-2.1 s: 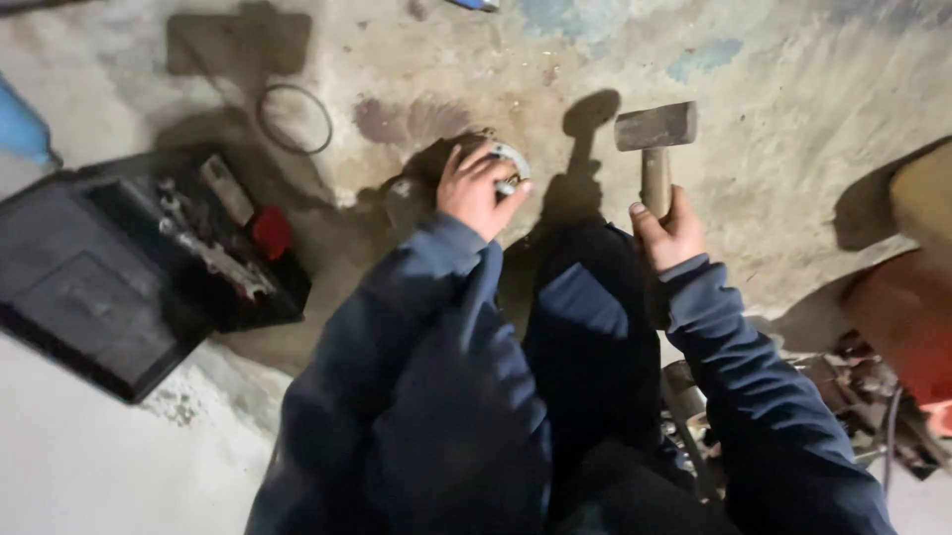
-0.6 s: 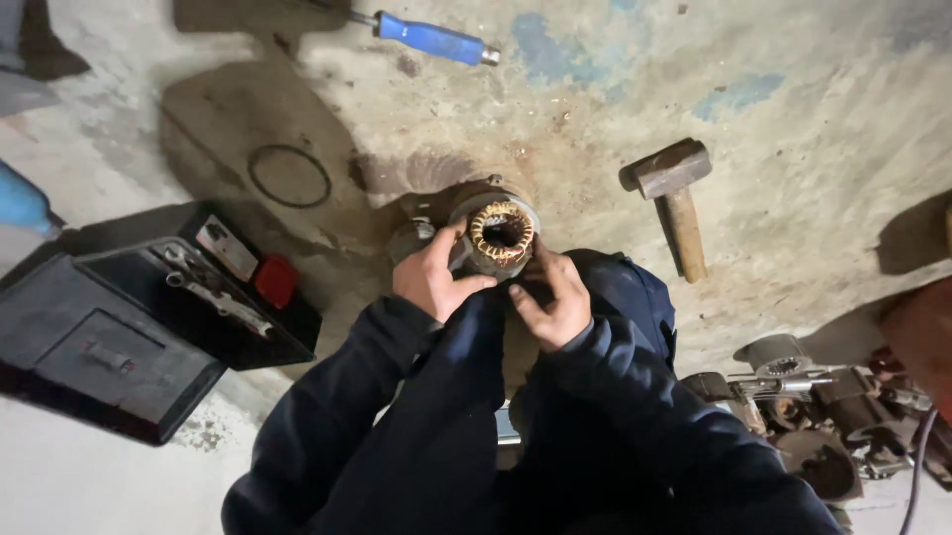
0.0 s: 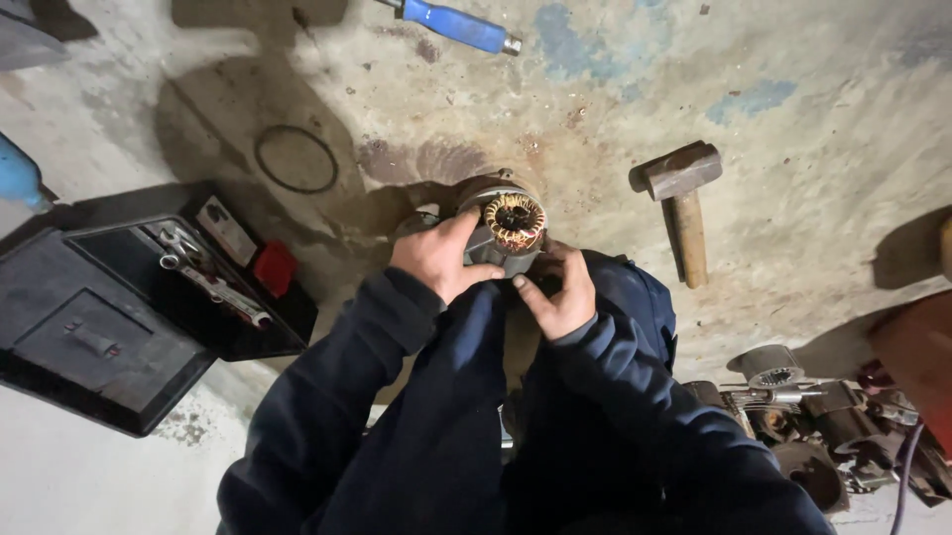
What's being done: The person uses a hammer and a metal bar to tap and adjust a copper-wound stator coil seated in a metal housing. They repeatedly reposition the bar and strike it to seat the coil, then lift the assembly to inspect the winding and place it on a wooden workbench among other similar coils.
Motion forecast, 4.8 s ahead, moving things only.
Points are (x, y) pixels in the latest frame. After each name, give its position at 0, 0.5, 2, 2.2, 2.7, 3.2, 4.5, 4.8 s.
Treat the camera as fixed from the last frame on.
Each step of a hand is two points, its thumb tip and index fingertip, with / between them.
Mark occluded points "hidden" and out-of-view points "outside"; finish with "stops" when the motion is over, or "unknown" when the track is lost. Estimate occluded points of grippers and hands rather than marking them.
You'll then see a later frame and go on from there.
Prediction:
sledge hammer with wooden handle: (684, 205) (684, 205) (684, 205) (684, 205) (687, 209) (691, 225) (908, 299) (763, 245)
flat metal chisel bar: hidden (481, 200) (536, 224) (540, 224) (538, 232) (540, 225) (554, 209) (556, 198)
grey steel stator core: (506, 244) (508, 245) (521, 245) (525, 248) hidden hidden hidden hidden
copper winding ring: (513, 220) (517, 220) (521, 198) (525, 198) hidden hidden hidden hidden
left hand: (498, 272)/(474, 209) (484, 216)/(484, 189) (534, 227)/(545, 210) (536, 226)/(546, 208) (551, 230)/(541, 219) (547, 224)/(538, 211) (560, 221)/(546, 183) (558, 224)/(547, 191)
right hand: (519, 281)/(546, 243) (524, 276)/(547, 240) (599, 254)/(603, 238) (604, 253)/(609, 237) (678, 225)/(711, 204) (686, 275)/(702, 245) (650, 272)/(688, 231) (717, 290)/(752, 276)

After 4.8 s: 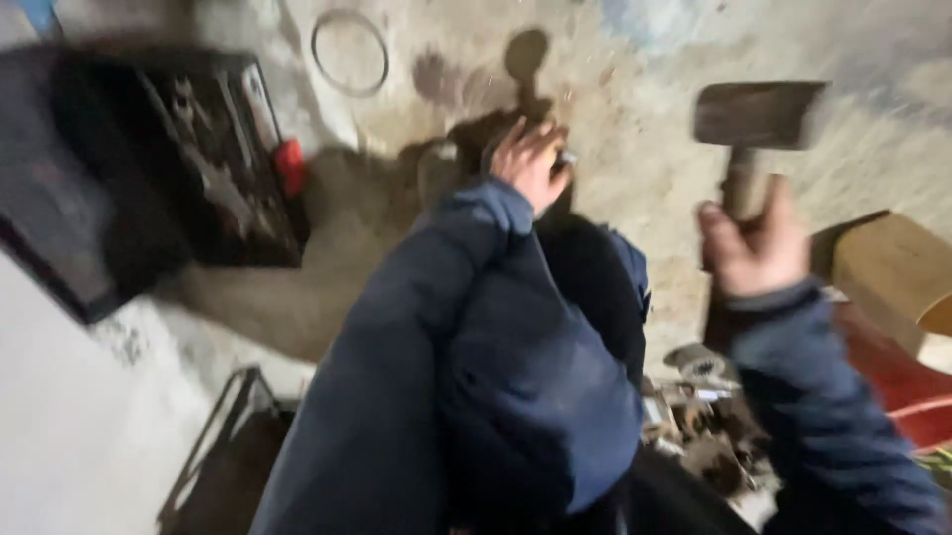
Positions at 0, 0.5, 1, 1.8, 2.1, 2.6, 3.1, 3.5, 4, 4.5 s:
sledge hammer with wooden handle: (747, 171) (661, 211) (716, 189) (666, 187) stops
flat metal chisel bar: (567, 156) (548, 188) (505, 137) (536, 154) (528, 134) (499, 164) (504, 202) (507, 152) (533, 167) (550, 162)
left hand: (564, 180)/(560, 149) (554, 183)/(552, 155) (522, 150)/(522, 141) (540, 178)/(518, 174) (535, 155)/(522, 159) (516, 186)/(509, 171) (515, 228)/(511, 198) (511, 176)/(516, 164) (537, 187)/(543, 174) (547, 181)/(551, 166)
right hand: (708, 209)/(732, 203) (652, 251)/(680, 215) (687, 216)/(699, 206) (650, 209)/(674, 188) (542, 224)/(560, 199) (523, 242)/(548, 210) (521, 239)/(546, 201) (529, 236)/(544, 200) stops

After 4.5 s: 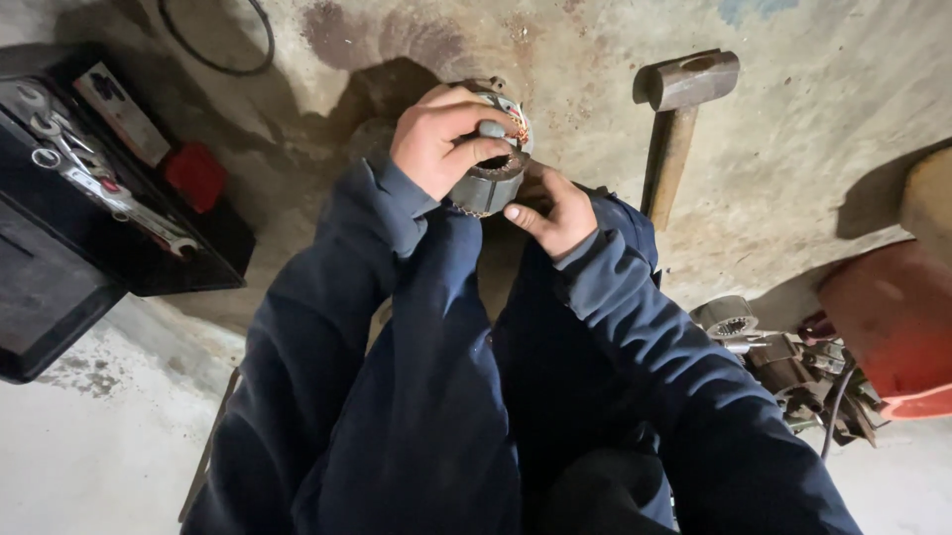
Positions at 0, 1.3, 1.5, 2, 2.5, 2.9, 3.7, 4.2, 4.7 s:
sledge hammer with wooden handle: (677, 126) (592, 114) (607, 79) (629, 126) (666, 146) (674, 121) (685, 122) stops
flat metal chisel bar: (491, 131) (490, 121) (490, 111) (500, 141) (366, 72) (368, 44) (317, 80) stops
grey steel stator core: (488, 178) (481, 198) (481, 198) (481, 198) (481, 198) (481, 198) (506, 204) outside hidden
copper winding ring: (516, 128) hidden hidden hidden (491, 18) (491, 18) (386, 80) hidden hidden
left hand: (504, 146)/(508, 125) (502, 125)/(494, 96) (500, 125)/(488, 91) (505, 128)/(497, 96) (383, 71)/(376, 60) (372, 79)/(363, 28) (413, 99)/(397, 38) outside unknown
right hand: (509, 212)/(522, 164) (606, 186)/(615, 81) (625, 157)/(640, 39) (615, 183)/(654, 88) (642, 186)/(678, 126) (664, 160)/(699, 114) (498, 257)/(508, 216) outside unknown

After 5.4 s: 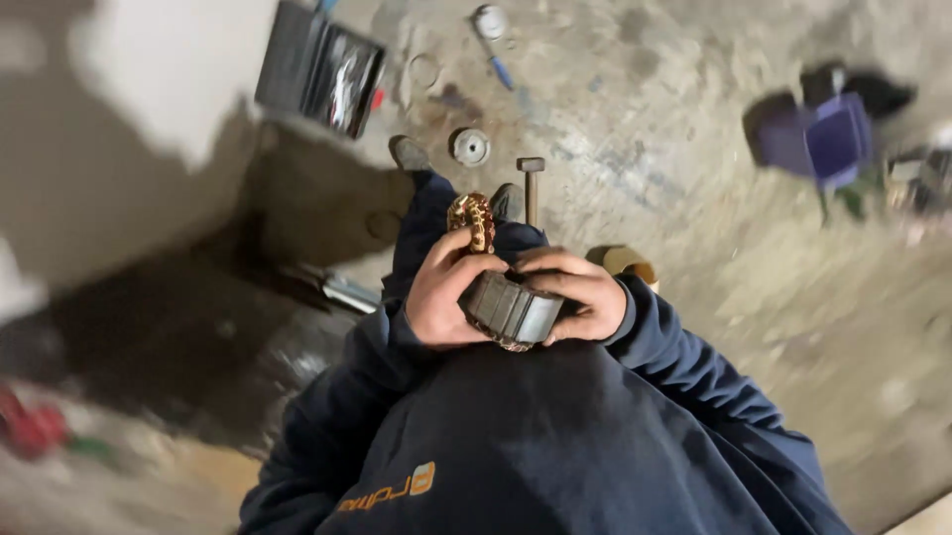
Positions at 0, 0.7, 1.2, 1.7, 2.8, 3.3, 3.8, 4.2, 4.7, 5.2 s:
grey steel stator core: (512, 309) (376, 324) (233, 349) (169, 290) (224, 434) outside outside outside stops
copper winding ring: (470, 223) (250, 311) (95, 341) (38, 323) (269, 529) outside outside outside outside outside
left hand: (507, 324)/(499, 263) (387, 329)/(334, 306) (240, 363)/(181, 340) (198, 314)/(108, 298) (323, 447)/(299, 461) (273, 482)/(266, 506) (158, 483)/(164, 514) (116, 496)/(94, 524) outside outside
right hand: (547, 345)/(530, 294) (425, 351)/(389, 288) (292, 361)/(264, 318) (226, 303)/(158, 263) (241, 421)/(211, 417) outside outside outside (107, 517)/(133, 507) outside/(111, 495)

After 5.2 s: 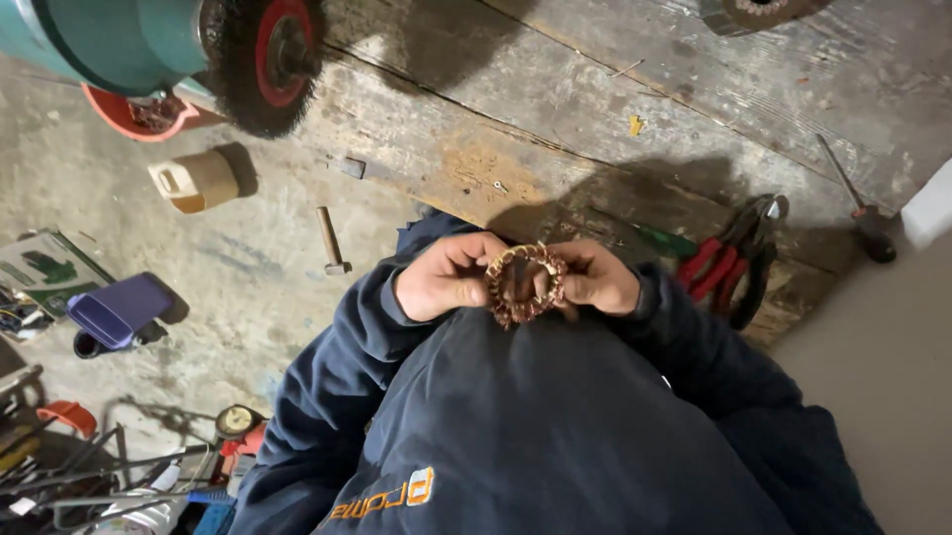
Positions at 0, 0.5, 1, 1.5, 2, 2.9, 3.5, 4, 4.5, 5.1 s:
copper winding ring: (527, 282) (521, 284) (528, 263) (522, 254) (525, 234) (509, 269) (515, 265) (524, 207) (521, 205) (545, 201)
left hand: (481, 292)/(511, 272) (500, 310)/(496, 291) (492, 306)/(514, 290) (493, 300)/(513, 269) (507, 274)/(512, 240) (471, 280)/(489, 292) (490, 269)/(498, 285) (508, 218)/(503, 183) (507, 209)/(496, 186) (528, 219)/(513, 185)
right hand: (568, 281)/(530, 282) (558, 294)/(526, 282) (582, 270)/(555, 277) (572, 275)/(548, 276) (568, 264)/(547, 257) (551, 277)/(533, 285) (537, 269)/(518, 282) (537, 211)/(535, 195) (537, 201)/(550, 180) (569, 188)/(578, 174)

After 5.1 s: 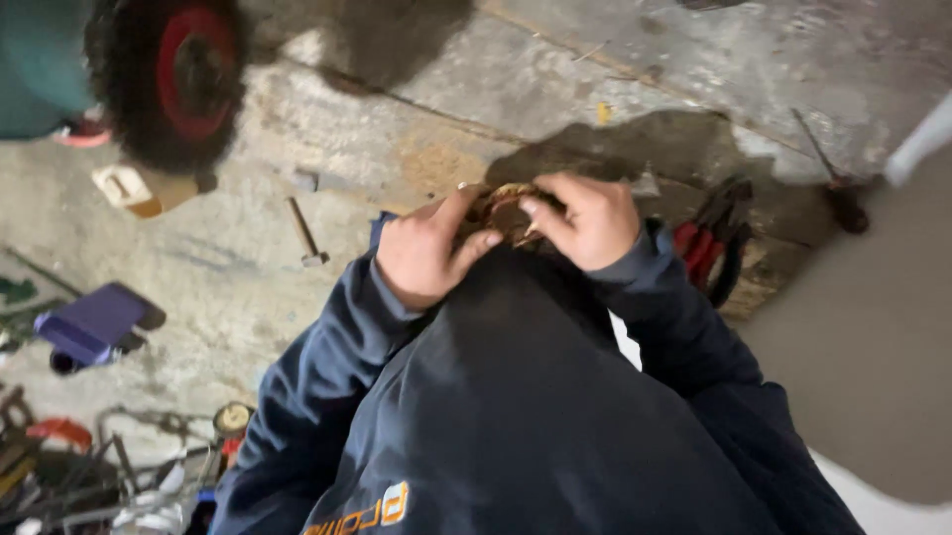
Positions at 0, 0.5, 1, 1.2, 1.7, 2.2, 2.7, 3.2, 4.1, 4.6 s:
copper winding ring: (510, 211) (611, 95) outside outside outside hidden hidden hidden hidden hidden
left hand: (494, 232)/(474, 196) (493, 264)/(486, 223) (486, 265)/(478, 228) (437, 254)/(431, 250) (373, 280)/(366, 268) (305, 326)/(305, 320) (353, 363)/(360, 359) (249, 380)/(254, 375) (119, 395)/(129, 389) (104, 407)/(113, 401)

